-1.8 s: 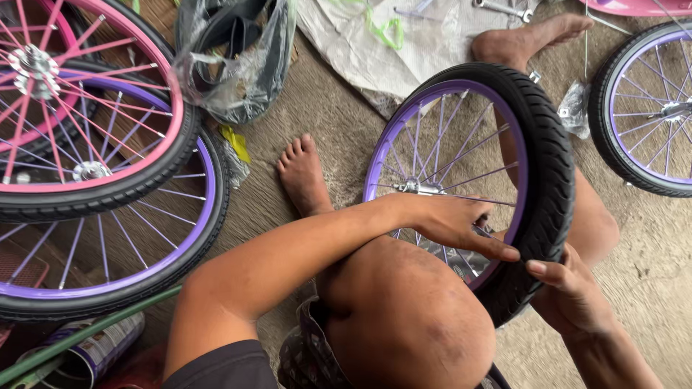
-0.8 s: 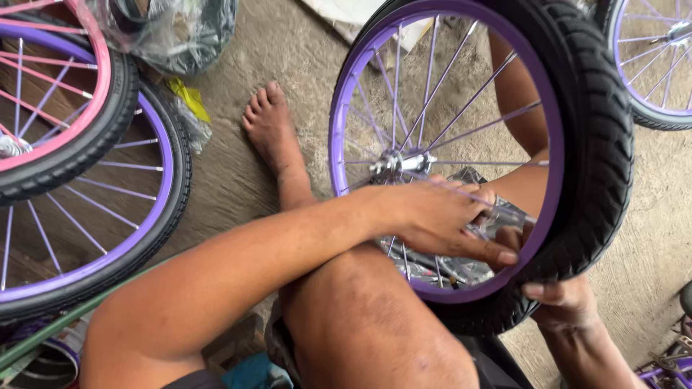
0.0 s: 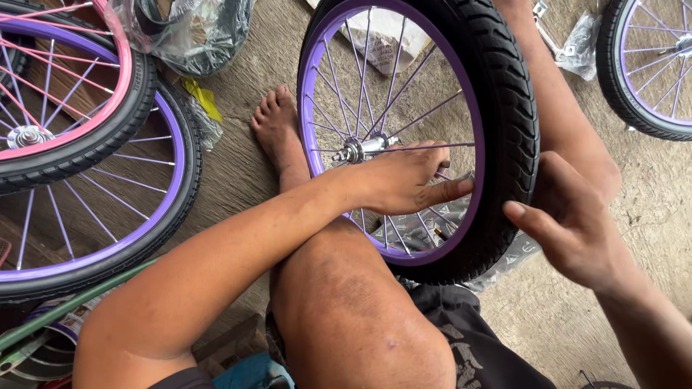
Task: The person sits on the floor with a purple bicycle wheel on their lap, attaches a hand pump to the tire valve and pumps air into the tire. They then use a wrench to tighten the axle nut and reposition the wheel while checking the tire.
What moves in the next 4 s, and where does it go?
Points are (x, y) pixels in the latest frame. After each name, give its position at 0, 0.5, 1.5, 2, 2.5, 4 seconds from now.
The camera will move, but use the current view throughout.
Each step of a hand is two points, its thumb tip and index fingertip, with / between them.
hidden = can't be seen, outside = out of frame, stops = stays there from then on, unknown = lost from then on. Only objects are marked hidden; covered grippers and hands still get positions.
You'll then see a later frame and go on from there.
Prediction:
purple bicycle wheel with black tire: (411, 138) (410, 132) (384, 138) (385, 171) (344, 75) (384, 126)
metal tire lever: hidden hidden (284, 145) (477, 134) (576, 130) (467, 115)
left hand: (472, 193)/(433, 172) (461, 176)/(427, 162) (373, 156)/(355, 147) (463, 181)/(482, 74) (339, 45)/outside (409, 112)/(366, 106)
right hand: (507, 208)/(508, 181) (509, 181)/(494, 161) (441, 184)/(444, 144) (452, 174)/(424, 147) (567, 147)/(554, 128) (491, 136)/(472, 112)

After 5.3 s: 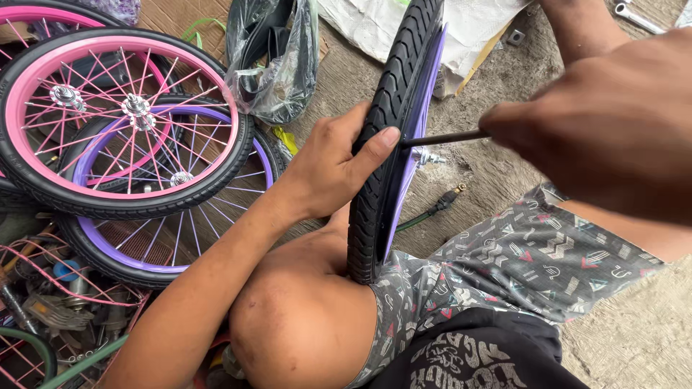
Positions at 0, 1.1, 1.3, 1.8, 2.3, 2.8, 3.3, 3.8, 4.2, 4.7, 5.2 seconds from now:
purple bicycle wheel with black tire: (398, 140) (389, 141) (393, 136) (412, 131) (417, 130) (415, 136) (416, 137) (421, 140) (413, 139) (398, 130) (396, 139)
metal tire lever: (476, 135) (425, 161) (427, 164) (452, 172) (455, 179) (460, 191) (457, 196) (455, 201) (435, 203) (423, 193) (415, 201)
left hand: (396, 134)/(386, 133) (355, 123)/(363, 116) (362, 122)/(368, 121) (399, 133)/(395, 127) (408, 133)/(401, 126) (403, 130)/(395, 129) (398, 128)/(391, 124) (398, 132)/(390, 126) (389, 135)/(361, 108) (347, 257)/(383, 193) (366, 268)/(400, 207)
right hand: (530, 139)/(525, 127) (438, 171)/(429, 157) (437, 175)/(425, 164) (415, 163)/(418, 160) (415, 186)/(430, 191) (395, 217)/(428, 214) (385, 237)/(406, 224) (381, 250)/(419, 234) (377, 247)/(401, 231) (376, 237)/(376, 225) (388, 234)/(391, 222)

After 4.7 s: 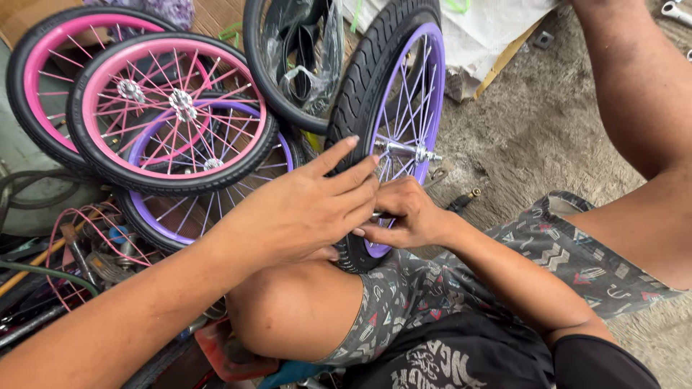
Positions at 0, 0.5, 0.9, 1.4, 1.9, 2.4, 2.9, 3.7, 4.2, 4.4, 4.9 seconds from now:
purple bicycle wheel with black tire: (389, 135) (387, 143) (377, 175) (366, 186) (345, 190) (367, 181) (390, 177) (405, 164) (394, 169) (394, 169) (423, 162)
metal tire lever: (413, 196) (406, 202) (415, 196) (415, 221) (583, 207) (496, 250) (496, 223) (505, 212) (472, 204) (440, 210) (537, 216)
left hand: (331, 247)/(366, 193) (349, 259)/(381, 206) (378, 283)/(360, 222) (361, 301)/(349, 244) (277, 165)/(279, 165) (357, 238)/(344, 215) (393, 241)/(390, 218) (412, 251)/(409, 217) (401, 244)/(402, 210) (393, 243)/(393, 208) (431, 242)/(428, 213)
right hand: (364, 232)/(366, 221) (377, 231)/(381, 220) (375, 235)/(379, 220) (375, 235)/(377, 230) (604, 179)/(580, 195) (516, 274)/(501, 246) (573, 240)/(498, 214) (539, 235)/(512, 200) (476, 208)/(475, 206) (446, 213)/(446, 208) (547, 235)/(566, 210)

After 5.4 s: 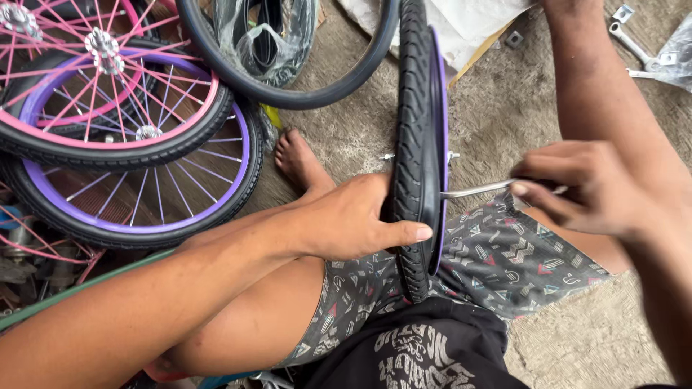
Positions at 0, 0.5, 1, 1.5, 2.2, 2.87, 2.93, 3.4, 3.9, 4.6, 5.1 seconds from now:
purple bicycle wheel with black tire: (419, 149) (406, 146) (405, 132) (398, 122) (393, 118) (393, 119) (393, 120) (388, 127) (415, 130) (387, 121) (391, 114)
metal tire lever: (508, 185) (431, 187) (431, 166) (401, 174) (382, 179) (379, 180) (381, 180) (475, 180) (569, 168) (416, 153) (407, 145)
left hand: (420, 236)/(421, 204) (423, 224)/(412, 178) (423, 184)/(421, 154) (340, 73)/(387, 132) (347, 78)/(368, 135) (377, 91)/(366, 139) (375, 88)/(372, 138) (373, 154)/(331, 135) (421, 157)/(391, 147) (394, 119)/(388, 101) (364, 19)/(396, 116)
right hand: (516, 191)/(523, 187) (436, 194)/(434, 203) (430, 169)/(422, 163) (401, 178)/(402, 167) (380, 185)/(383, 177) (381, 188)/(383, 184) (383, 188)/(384, 182) (431, 182)/(432, 165) (471, 180)/(506, 180) (411, 158)/(410, 160) (404, 153)/(402, 149)

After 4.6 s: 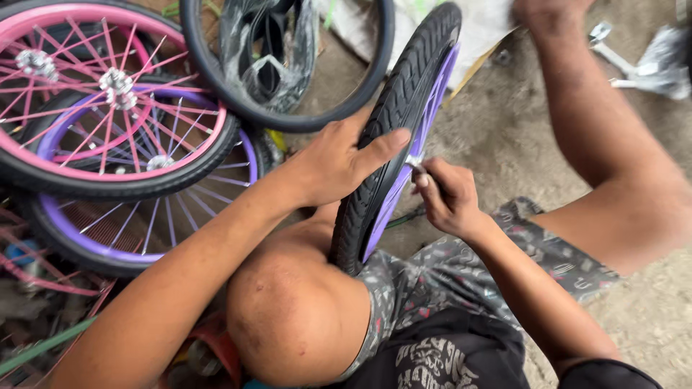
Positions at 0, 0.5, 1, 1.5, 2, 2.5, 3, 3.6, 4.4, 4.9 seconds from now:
purple bicycle wheel with black tire: (397, 140) (401, 134) (408, 133) (405, 136) (415, 138) (418, 142) (421, 138) (417, 139) (438, 133) (430, 133)
metal tire lever: (423, 170) (413, 162) (404, 173) (411, 167) (434, 171) (563, 149) (498, 138) (442, 146) (436, 139) (438, 141)
left hand: (406, 139)/(395, 122) (373, 50)/(404, 136) (387, 66)/(394, 148) (405, 70)/(372, 133) (434, 98)/(395, 132) (435, 100)/(402, 142) (431, 99)/(421, 144) (452, 99)/(431, 141) (458, 48)/(442, 119) (458, 22)/(444, 97)
right hand: (418, 174)/(417, 177) (411, 170)/(409, 166) (402, 178)/(400, 172) (409, 173)/(406, 169) (432, 176)/(433, 172) (493, 161)/(523, 157) (487, 147)/(502, 154) (442, 152)/(430, 162) (434, 147)/(418, 149) (435, 147)/(424, 152)

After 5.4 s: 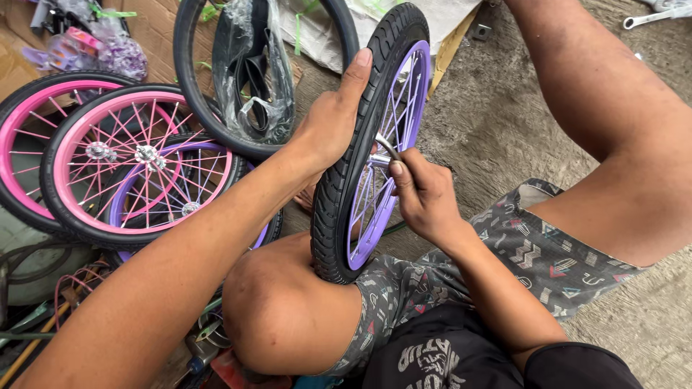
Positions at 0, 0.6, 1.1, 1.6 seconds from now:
purple bicycle wheel with black tire: (373, 146) (372, 152) (360, 155) (357, 157)
metal tire lever: (396, 157) (408, 148) (582, 186) hidden
left hand: (362, 55)/(378, 127) (376, 62)/(379, 116) (367, 146)/(337, 124) (356, 126)/(322, 90)
right hand: (394, 163)/(397, 170) (412, 162)/(414, 161) (602, 126)/(593, 102) unknown

